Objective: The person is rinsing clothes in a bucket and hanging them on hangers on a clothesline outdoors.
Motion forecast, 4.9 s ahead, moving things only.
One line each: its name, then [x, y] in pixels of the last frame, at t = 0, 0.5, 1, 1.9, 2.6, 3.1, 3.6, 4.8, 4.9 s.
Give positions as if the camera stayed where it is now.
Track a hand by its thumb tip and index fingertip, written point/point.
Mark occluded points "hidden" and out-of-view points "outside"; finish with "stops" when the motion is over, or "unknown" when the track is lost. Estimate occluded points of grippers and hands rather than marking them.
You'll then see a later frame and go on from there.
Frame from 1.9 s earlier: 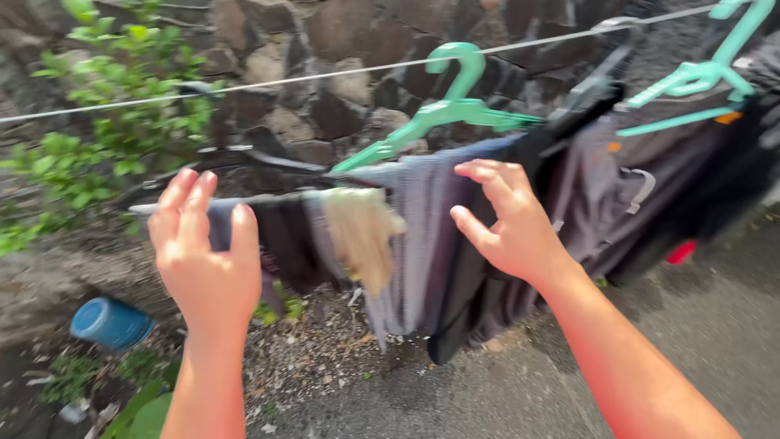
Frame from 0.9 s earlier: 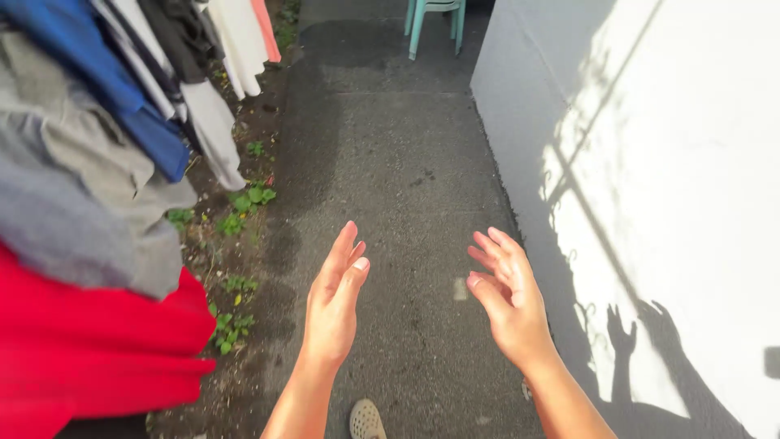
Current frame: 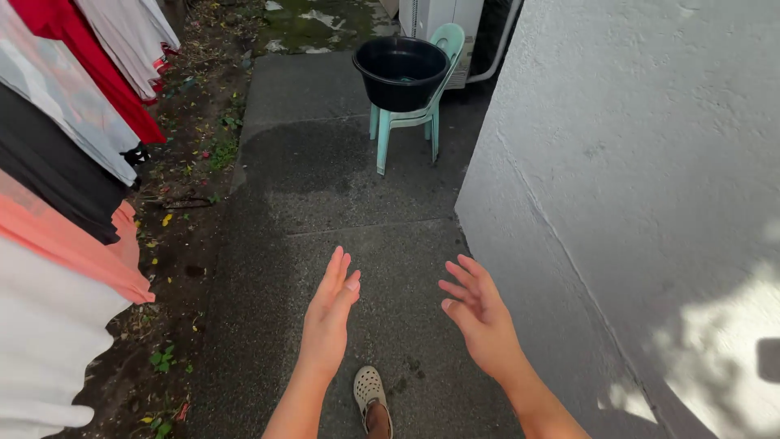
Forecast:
pale green and white cloth bundle: hidden [418, 86] [418, 86] [418, 86] [410, 114] [400, 82] [393, 49] [377, 98] [380, 100]
orange underwear: hidden hidden [391, 111] [391, 111] [391, 111] [391, 111] [391, 111] [386, 141] [383, 128]
left hand: [351, 281]/[336, 253] [389, 111]/[380, 106] [392, 54]/[383, 60] [390, 84]/[387, 94] [390, 138]/[393, 150] [396, 125]/[401, 133] [398, 76]/[394, 83] [378, 134]/[372, 120] [390, 137]/[383, 120]
right hand: [450, 305]/[460, 260] [416, 134]/[427, 118] [423, 72]/[431, 63] [408, 114]/[411, 109] [411, 146]/[416, 144] [401, 95]/[397, 105] [387, 96]/[382, 97] [387, 146]/[389, 149] [389, 132]/[389, 133]

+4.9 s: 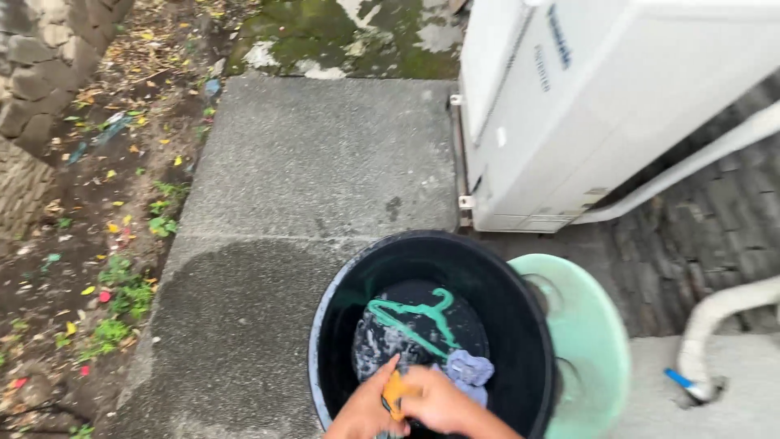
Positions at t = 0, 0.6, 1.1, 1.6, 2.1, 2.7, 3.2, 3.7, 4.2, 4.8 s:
pale green and white cloth bundle: [384, 434] [426, 401] [403, 420] [393, 395] [314, 371] [314, 368] [339, 346] [337, 349] [341, 372] [362, 374]
orange underwear: [395, 394] [441, 348] [400, 385] [395, 347] [347, 380] [350, 370] [374, 349] [376, 337] [389, 345] [481, 347]
green plastic hanger: [417, 318] [417, 318] [417, 318] [417, 318] [417, 318] [399, 326] [420, 314] [433, 322] [419, 303] [452, 237]
left hand: [403, 430]/[399, 358] [433, 330]/[404, 296] [407, 311]/[407, 328] [370, 335]/[407, 355] [351, 369]/[359, 360] [354, 367]/[357, 351] [382, 338]/[395, 329] [371, 326]/[388, 315] [377, 324]/[389, 309] [358, 318]/[353, 337]
right hand: [405, 409]/[406, 399] [441, 335]/[409, 335] [392, 382]/[381, 365] [385, 351]/[401, 325] [425, 357]/[428, 365] [422, 363]/[423, 356] [426, 352]/[417, 336] [441, 317]/[443, 326] [415, 329]/[424, 319] [466, 271]/[454, 246]

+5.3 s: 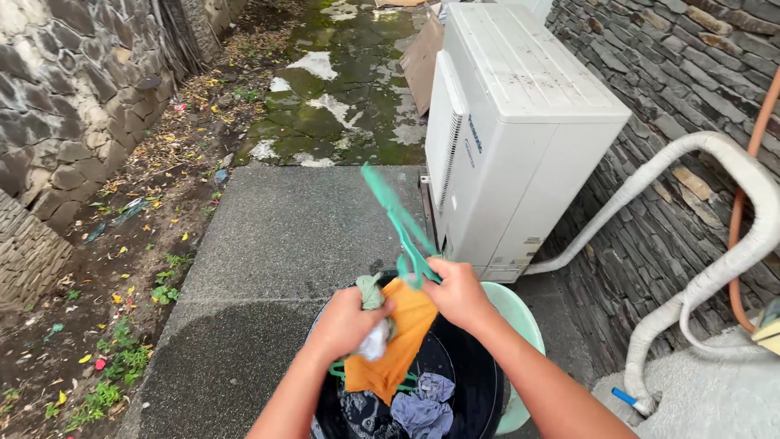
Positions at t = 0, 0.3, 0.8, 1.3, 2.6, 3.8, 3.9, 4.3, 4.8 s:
pale green and white cloth bundle: [374, 322] [359, 332] [365, 376] [346, 333] [348, 306] [369, 356] [354, 344] [308, 271] [333, 262]
orange underwear: [395, 341] [412, 346] [416, 359] [377, 352] [376, 327] [406, 324] [399, 320] [378, 304] [403, 349]
green plastic hanger: [406, 234] [390, 265] [414, 250] [395, 287] [393, 299] [401, 256] [408, 242] [416, 251] [405, 285]
left hand: [392, 306]/[376, 313] [378, 326]/[380, 289] [391, 374]/[388, 357] [365, 310]/[368, 282] [358, 284]/[357, 280] [378, 327]/[380, 323] [358, 313]/[358, 313] [306, 243]/[299, 230] [358, 254]/[355, 257]
right hand: [410, 278]/[417, 274] [402, 316]/[401, 305] [431, 294]/[428, 287] [404, 335]/[407, 322] [396, 317]/[399, 326] [413, 304]/[407, 303] [428, 290]/[424, 287] [439, 293]/[434, 288] [420, 323]/[422, 320]

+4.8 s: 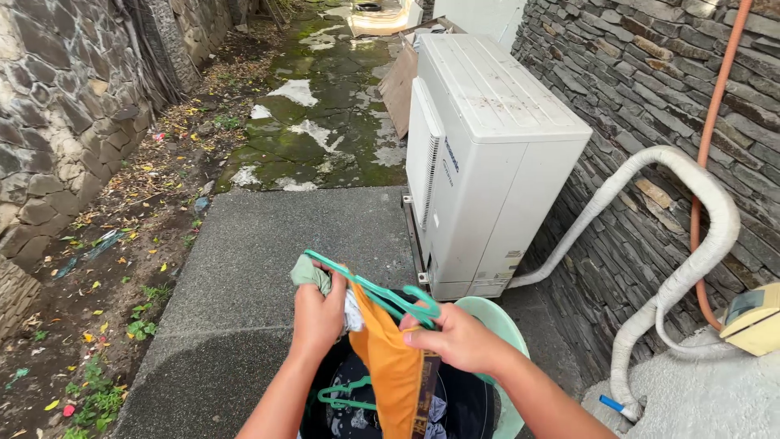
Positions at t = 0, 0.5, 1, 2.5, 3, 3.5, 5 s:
pale green and white cloth bundle: [319, 280] [327, 297] [331, 301] [326, 314] [339, 317] [325, 350] [375, 317]
orange underwear: [392, 363] [362, 333] [384, 370] [392, 354] [410, 365] [403, 306] [354, 289]
green plastic hanger: [390, 299] [408, 321] [395, 328] [404, 315] [415, 327] [415, 254] [391, 274]
left hand: [343, 271]/[341, 275] [339, 278]/[333, 285] [353, 287]/[349, 292] [330, 279]/[326, 266] [339, 285]/[339, 275] [350, 310]/[338, 299] [382, 329]/[380, 312]
right hand: [408, 336]/[410, 333] [418, 317]/[405, 350] [382, 341]/[389, 341] [394, 322]/[404, 325] [415, 277]/[431, 264] [437, 302]/[445, 323] [414, 309]/[434, 333]

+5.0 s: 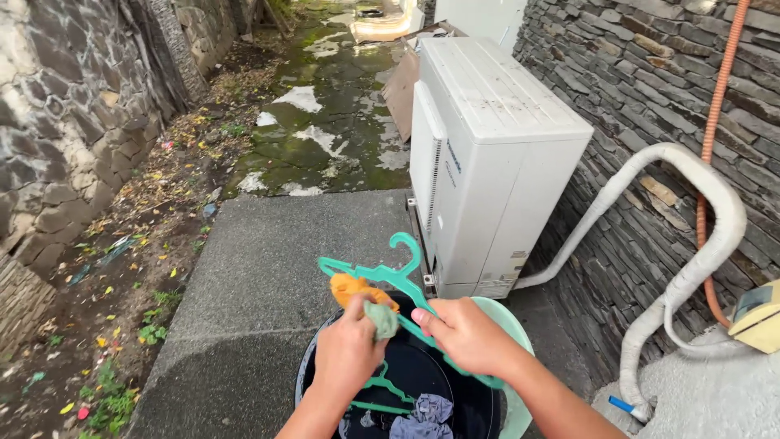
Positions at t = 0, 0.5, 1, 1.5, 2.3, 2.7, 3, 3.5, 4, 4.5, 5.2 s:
pale green and white cloth bundle: [380, 321] [338, 342] [356, 319] [368, 319] [307, 306] [313, 299] [363, 322] [322, 330] [318, 321] [311, 323] [365, 353]
orange underwear: [358, 294] [383, 345] [379, 346] [373, 351] [375, 345] [356, 299] [351, 298] [386, 337] [372, 332] [369, 340] [369, 298]
left hand: [387, 333]/[385, 316] [352, 318]/[348, 319] [367, 308]/[358, 291] [366, 314]/[362, 291] [332, 293]/[328, 292] [303, 296]/[298, 273] [359, 318]/[353, 298] [327, 293]/[290, 266] [322, 289]/[317, 284] [328, 302]/[316, 300] [373, 321]/[379, 317]
right hand: [418, 313]/[438, 336] [422, 313]/[440, 334] [417, 319]/[438, 338] [415, 317]/[438, 338] [434, 313]/[457, 335] [431, 312]/[457, 335] [422, 314]/[446, 335] [420, 330]/[448, 341] [430, 329]/[452, 326] [423, 327]/[453, 326] [417, 333]/[431, 312]

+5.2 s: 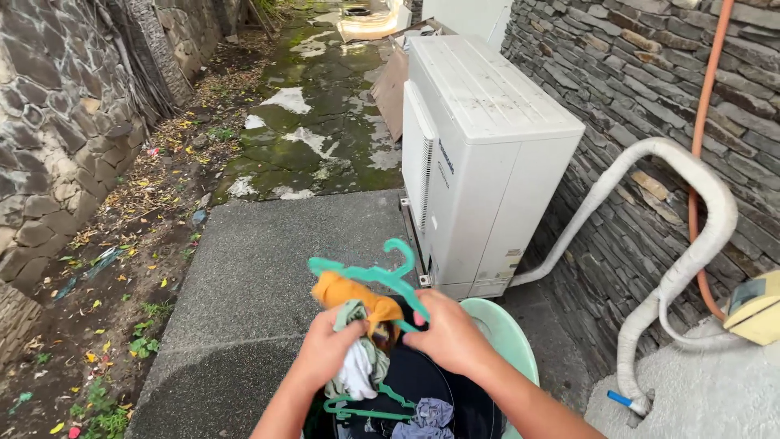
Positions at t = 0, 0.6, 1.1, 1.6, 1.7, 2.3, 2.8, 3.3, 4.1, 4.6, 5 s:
pale green and white cloth bundle: [357, 359] [336, 389] [352, 375] [318, 364] [292, 356] [310, 359] [310, 375] [332, 393] [291, 348] [328, 369] [359, 360]
orange underwear: [360, 302] [376, 348] [346, 326] [357, 344] [357, 359] [360, 320] [361, 340] [372, 356] [349, 360] [315, 330] [290, 324]
green plastic hanger: [384, 277] [361, 302] [374, 290] [377, 283] [384, 289] [375, 274] [376, 284] [370, 297] [369, 305] [368, 300] [359, 302]
left hand: [364, 326]/[370, 321] [365, 349]/[362, 344] [373, 353]/[372, 334] [322, 324]/[313, 320] [298, 313]/[293, 318] [312, 313]/[308, 310] [320, 334]/[322, 337] [341, 353]/[338, 331] [281, 313]/[274, 314] [331, 353]/[342, 313] [334, 316]/[346, 319]
right hand: [409, 337]/[423, 315] [398, 329]/[400, 326] [386, 350]/[393, 283] [399, 344]/[398, 296] [410, 350]/[407, 304] [404, 309]/[409, 306] [406, 316]/[410, 308] [404, 323]/[411, 316] [399, 333]/[405, 329] [397, 329]/[403, 326] [375, 360]/[392, 338]

